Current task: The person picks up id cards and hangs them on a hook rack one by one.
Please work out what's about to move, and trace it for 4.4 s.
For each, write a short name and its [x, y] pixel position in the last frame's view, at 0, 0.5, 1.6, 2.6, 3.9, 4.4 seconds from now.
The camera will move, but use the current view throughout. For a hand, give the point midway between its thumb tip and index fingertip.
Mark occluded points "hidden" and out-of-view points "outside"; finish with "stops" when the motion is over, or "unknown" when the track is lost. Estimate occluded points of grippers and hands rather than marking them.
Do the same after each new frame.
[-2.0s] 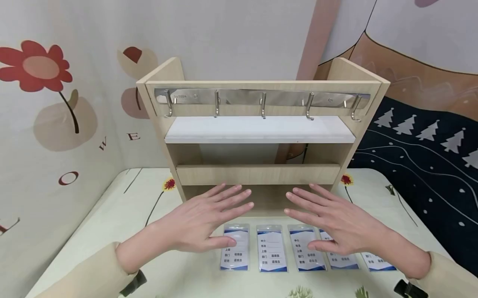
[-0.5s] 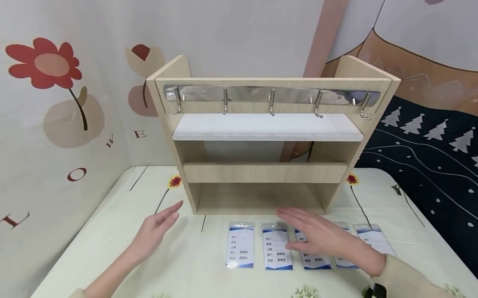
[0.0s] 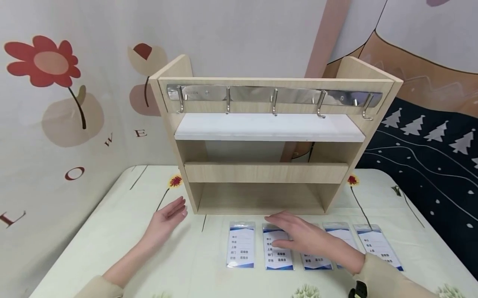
left hand: [177, 204] [183, 205] [189, 204] stops
right hand: [262, 232] [250, 231] [242, 227] stops

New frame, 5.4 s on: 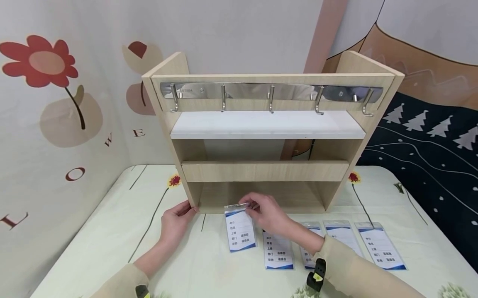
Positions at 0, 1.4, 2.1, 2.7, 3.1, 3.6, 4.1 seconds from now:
blue and white ID card: [240, 228] [235, 198] [233, 181] [230, 167] [225, 159] [210, 153] [195, 144]
right hand: [237, 209] [236, 185] [233, 168] [233, 153] [229, 148] [213, 139] [198, 130]

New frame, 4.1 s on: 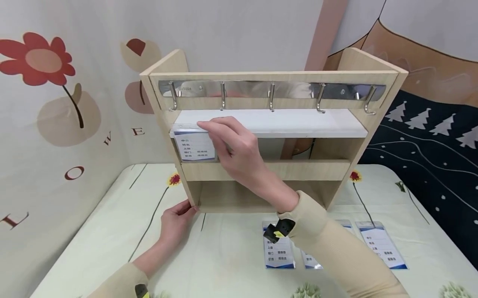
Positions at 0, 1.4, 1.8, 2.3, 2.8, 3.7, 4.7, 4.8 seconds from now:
blue and white ID card: [194, 143] [171, 132] [170, 133] [168, 137] [170, 140] [177, 134] stops
right hand: [198, 128] [174, 117] [173, 115] [173, 113] [174, 112] [182, 112] [245, 174] [250, 180]

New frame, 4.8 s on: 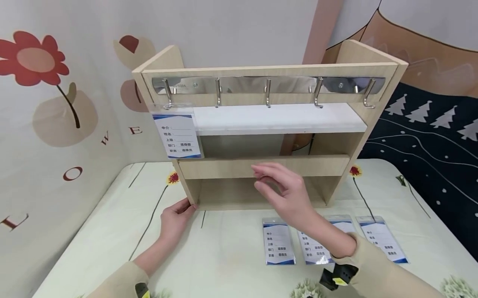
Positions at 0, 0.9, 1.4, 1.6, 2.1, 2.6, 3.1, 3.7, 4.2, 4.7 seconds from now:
right hand: [248, 178] [275, 214] [277, 218] [277, 219] [276, 223] stops

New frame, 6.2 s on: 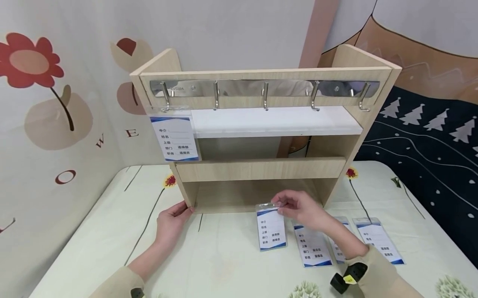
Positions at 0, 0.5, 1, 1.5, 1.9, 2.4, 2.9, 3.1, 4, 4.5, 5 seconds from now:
blue and white ID card: [271, 227] [267, 218] [261, 210] [257, 201] [254, 193] [249, 181] [241, 174] [239, 168] [232, 153] [224, 145] [220, 140]
right hand: [269, 208] [266, 200] [262, 193] [258, 183] [257, 174] [253, 163] [245, 156] [244, 151] [239, 137] [230, 128] [223, 123]

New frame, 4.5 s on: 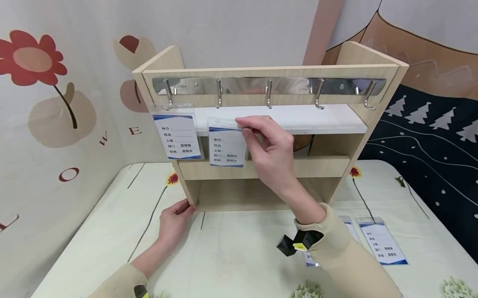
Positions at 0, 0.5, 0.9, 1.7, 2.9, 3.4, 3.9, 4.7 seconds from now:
blue and white ID card: [227, 143] [222, 139] [219, 136] [219, 134] [218, 132] stops
right hand: [233, 126] [226, 121] [223, 114] [222, 107] [224, 107] [233, 118] [259, 144] [299, 191]

